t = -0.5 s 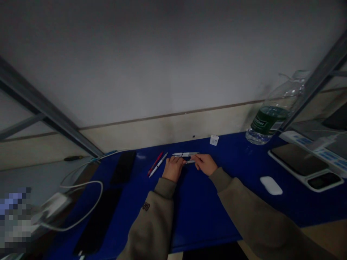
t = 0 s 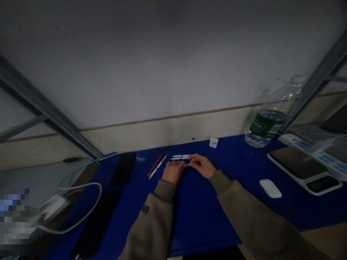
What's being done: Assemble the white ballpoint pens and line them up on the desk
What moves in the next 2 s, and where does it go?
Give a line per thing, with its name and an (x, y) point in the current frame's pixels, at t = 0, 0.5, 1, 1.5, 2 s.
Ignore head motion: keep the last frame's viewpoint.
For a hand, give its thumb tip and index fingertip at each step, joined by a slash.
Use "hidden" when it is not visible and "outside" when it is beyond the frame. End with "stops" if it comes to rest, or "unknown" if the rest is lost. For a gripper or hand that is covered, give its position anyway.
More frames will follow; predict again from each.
left hand: (186, 165)/(185, 166) (189, 168)/(188, 165) (189, 167)/(188, 165) (190, 167)/(186, 168) (186, 162)/(178, 171)
right hand: (191, 164)/(188, 159) (190, 162)/(188, 154) (191, 162)/(188, 155) (190, 162)/(187, 159) (201, 154)/(197, 154)

